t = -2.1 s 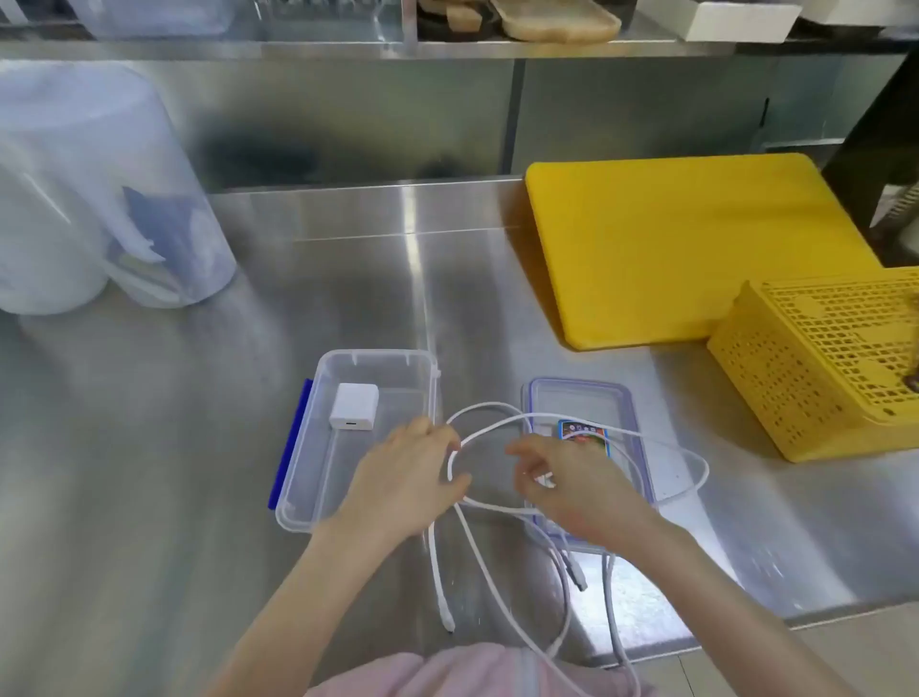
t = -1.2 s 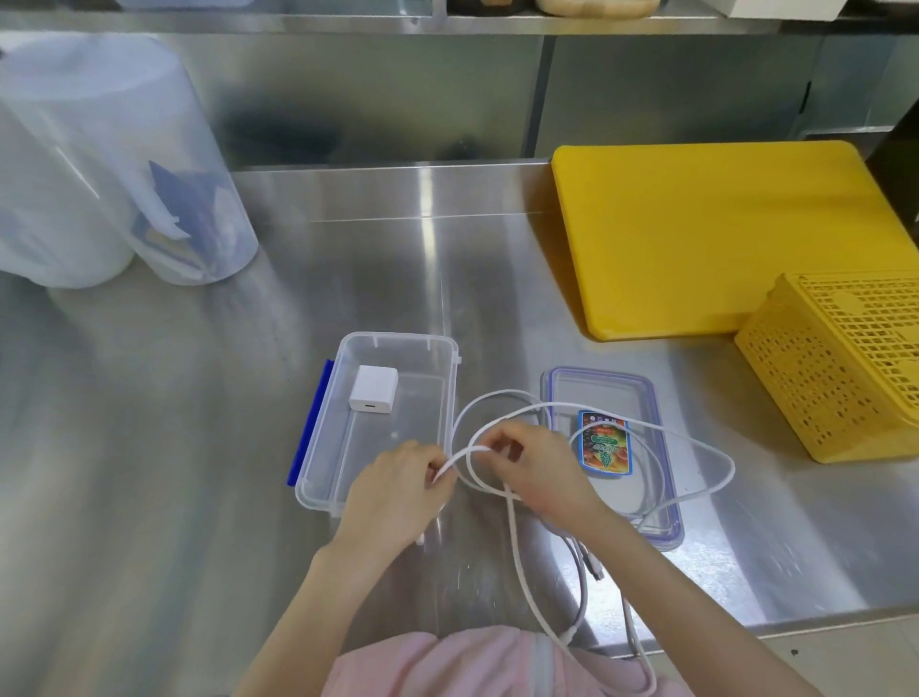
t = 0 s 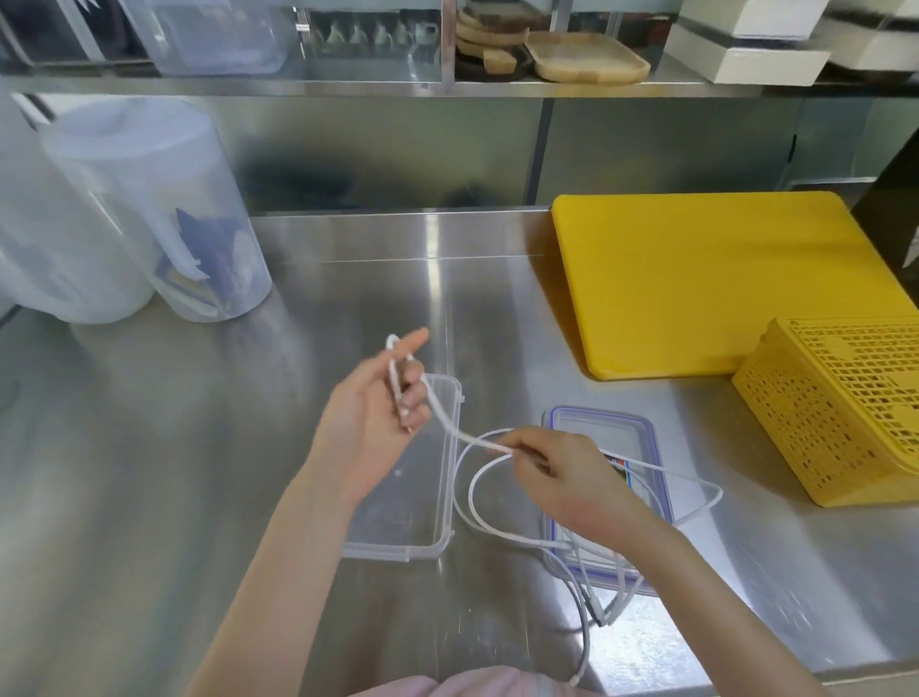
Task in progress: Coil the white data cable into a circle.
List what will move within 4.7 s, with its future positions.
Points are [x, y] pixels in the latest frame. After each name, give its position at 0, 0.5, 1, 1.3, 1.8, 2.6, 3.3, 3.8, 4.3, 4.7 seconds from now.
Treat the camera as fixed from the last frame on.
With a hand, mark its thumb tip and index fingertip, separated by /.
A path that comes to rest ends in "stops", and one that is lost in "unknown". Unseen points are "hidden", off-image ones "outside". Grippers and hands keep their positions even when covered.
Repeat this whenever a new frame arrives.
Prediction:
white data cable: [481, 443] [499, 465] [516, 424] [496, 436] [489, 443] [460, 428] [489, 453] [498, 478] [494, 473] [499, 496]
left hand: [403, 354]/[436, 340] [477, 425]/[517, 451] [433, 385]/[445, 411] [461, 414]/[469, 439] [452, 396]/[440, 445] [378, 352]/[391, 376] [497, 409]/[496, 463] [480, 420]/[462, 462] [503, 460]/[492, 489] [489, 442]/[483, 484]
right hand: [507, 448]/[482, 450] [488, 447]/[493, 445] [504, 426]/[502, 423] [544, 366]/[534, 385] [532, 382]/[505, 392] [495, 472]/[487, 474] [481, 442]/[511, 442] [477, 441]/[493, 472] [498, 434]/[498, 451] [469, 466]/[447, 417]

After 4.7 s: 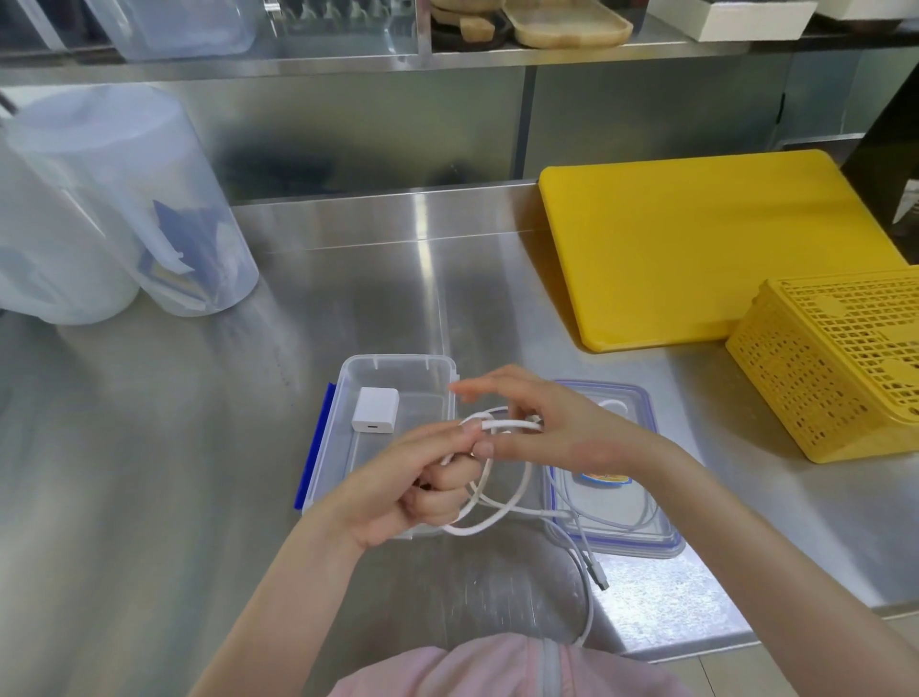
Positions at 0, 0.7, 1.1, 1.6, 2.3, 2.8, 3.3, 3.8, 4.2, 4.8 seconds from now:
white data cable: [495, 467] [505, 432] [482, 412] [467, 422] [473, 415] [486, 421] [477, 419] [424, 383] [411, 379] [428, 378]
left hand: [484, 415]/[479, 456] [457, 371]/[467, 406] [431, 368]/[444, 396] [415, 380]/[430, 406] [418, 380]/[432, 407] [443, 381]/[456, 411] [431, 377]/[447, 405] [339, 334]/[357, 359] [343, 342]/[360, 368] [371, 346]/[390, 370]
right hand: [464, 440]/[440, 393] [511, 400]/[509, 395] [553, 381]/[560, 366] [503, 509]/[511, 500] [550, 399]/[543, 399] [498, 400]/[488, 404] [485, 436]/[474, 412] [589, 417]/[561, 420] [581, 409]/[578, 396] [458, 404]/[474, 416]

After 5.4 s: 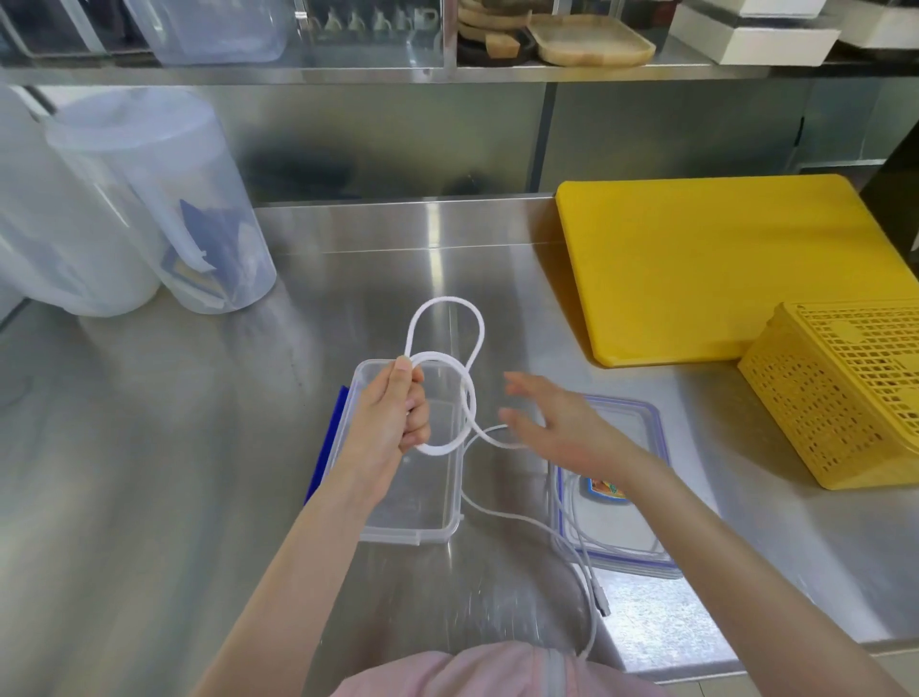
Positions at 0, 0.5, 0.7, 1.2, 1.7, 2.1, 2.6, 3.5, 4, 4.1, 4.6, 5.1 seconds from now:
white data cable: [452, 382] [444, 368] [437, 361] [423, 363] [453, 369] [457, 375] [467, 396] [482, 364] [503, 377] [504, 377] [501, 378] [511, 370]
left hand: [404, 356]/[420, 383] [387, 343]/[407, 370] [370, 330]/[391, 359] [386, 339]/[404, 350] [423, 351]/[443, 356] [414, 349]/[433, 354] [412, 352]/[431, 355] [416, 310]/[424, 327] [455, 333]/[474, 351] [462, 336]/[482, 358] [448, 331]/[463, 352] [502, 363]/[524, 387]
right hand: [498, 411]/[498, 374] [532, 379]/[516, 407] [594, 371]/[573, 385] [576, 374]/[559, 383] [555, 403]/[533, 409] [567, 395]/[539, 426] [586, 433]/[583, 429] [505, 394]/[495, 390] [515, 382]/[525, 360] [512, 383]/[499, 366] [513, 370]/[516, 358] [492, 264]/[489, 280]

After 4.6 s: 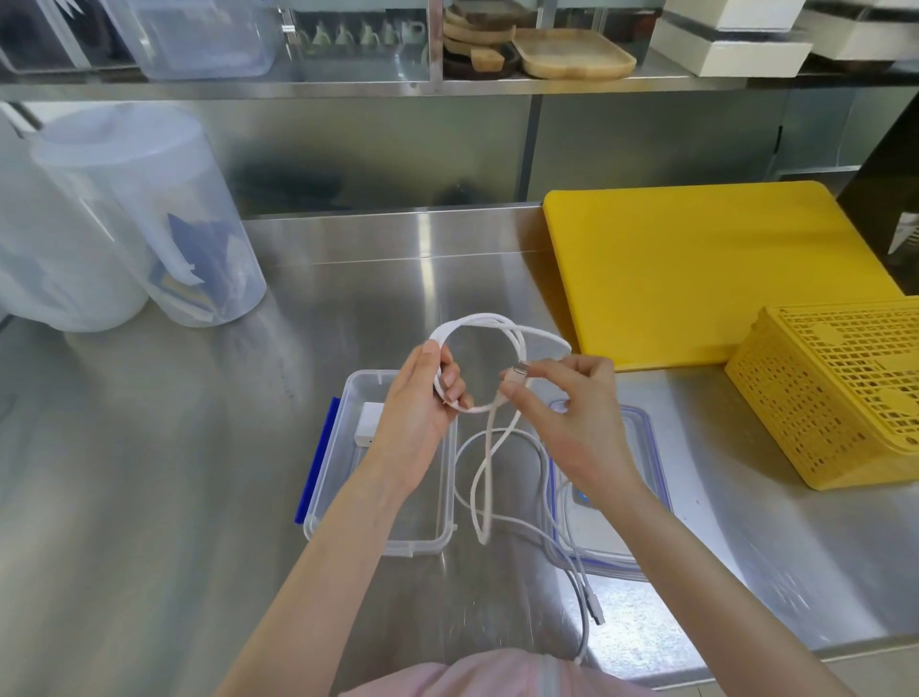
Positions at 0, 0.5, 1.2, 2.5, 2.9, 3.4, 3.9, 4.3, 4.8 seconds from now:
white data cable: [491, 388] [500, 380] [495, 413] [513, 433] [504, 442] [492, 428] [485, 429] [482, 434] [489, 428]
left hand: [438, 342]/[453, 363] [492, 372]/[513, 396] [480, 371]/[494, 402] [488, 390]/[497, 425] [486, 398]/[492, 432] [484, 401]/[496, 444] [466, 372]/[483, 430] [457, 363]/[480, 434] [479, 402]/[490, 410]
right hand: [502, 380]/[505, 368] [478, 276]/[475, 292] [479, 344]/[474, 347] [472, 364]/[463, 354] [481, 399]/[463, 390] [526, 294]/[515, 293] [476, 358]/[468, 344] [470, 396]/[469, 392] [489, 368]/[473, 393]

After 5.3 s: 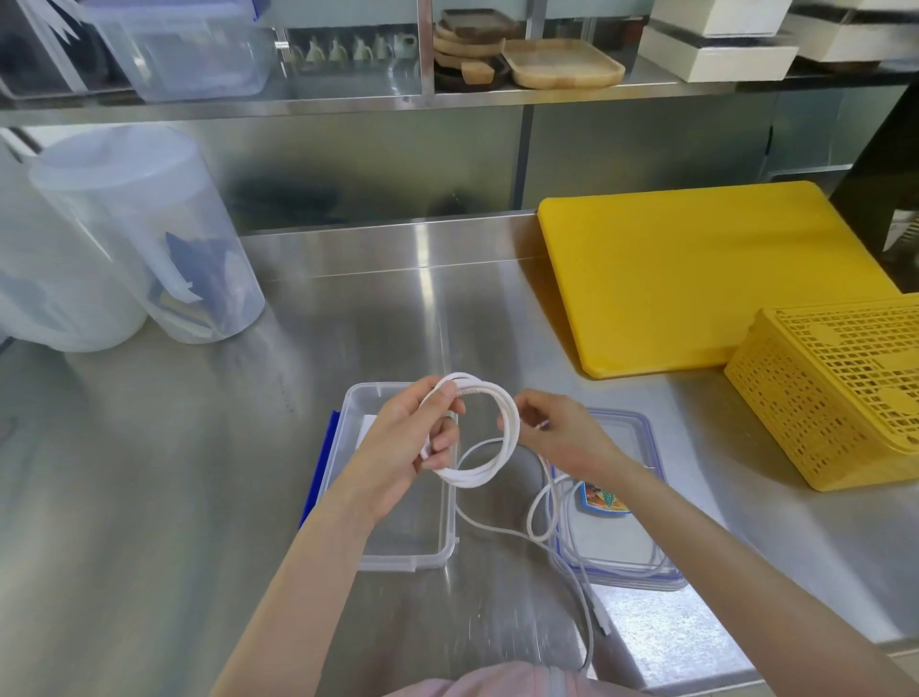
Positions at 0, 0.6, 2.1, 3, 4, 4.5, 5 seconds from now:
white data cable: [475, 431] [451, 383] [466, 396] [473, 403] [437, 398] [454, 405] [454, 404]
left hand: [452, 383]/[467, 402] [403, 335]/[418, 345] [431, 349]/[458, 356] [432, 356]/[457, 363] [430, 370]/[432, 376] [432, 381]/[427, 385] [437, 397]/[452, 380]
right hand: [497, 421]/[504, 433] [507, 476]/[515, 488] [518, 395]/[527, 380] [467, 451]/[462, 440] [515, 422]/[503, 374] [493, 395]/[492, 400] [544, 355]/[542, 367]

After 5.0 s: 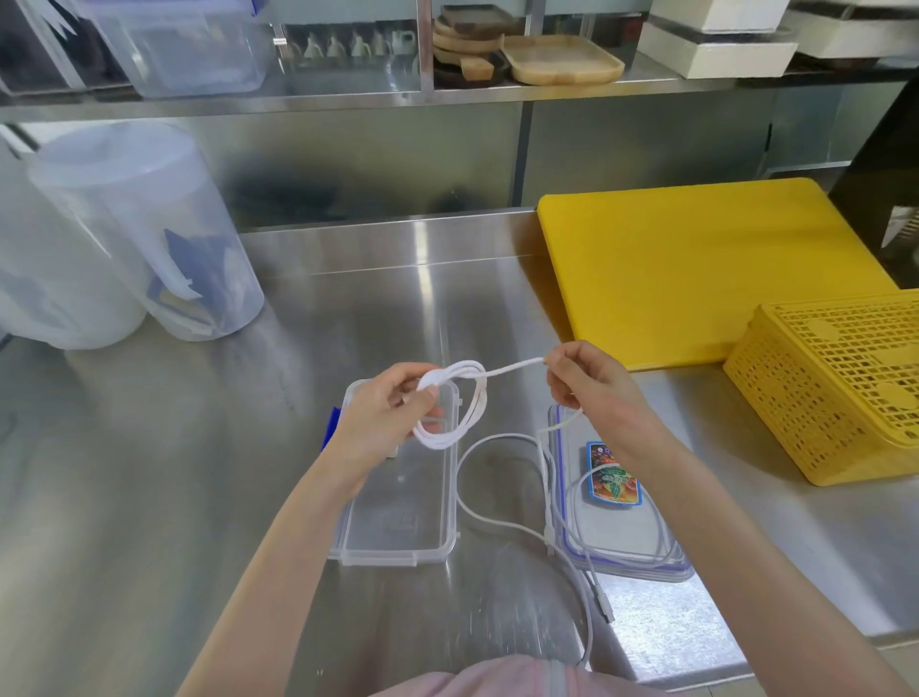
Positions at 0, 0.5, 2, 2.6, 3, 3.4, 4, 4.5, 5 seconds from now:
white data cable: [455, 400] [485, 453] [413, 381] [476, 409] [461, 408] [454, 402] [441, 385] [421, 372] [485, 446]
left hand: [437, 392]/[453, 376] [485, 401]/[513, 441] [348, 318]/[353, 380] [440, 361]/[437, 418] [433, 364]/[436, 417] [411, 360]/[452, 384] [397, 340]/[428, 372] [360, 326]/[385, 360] [466, 403]/[505, 424]
right hand: [545, 350]/[543, 363] [499, 349]/[499, 359] [532, 454]/[541, 468] [493, 401]/[481, 406] [468, 419]/[448, 433] [518, 423]/[490, 423] [485, 429]/[471, 419] [529, 371]/[504, 382] [528, 332]/[501, 347]

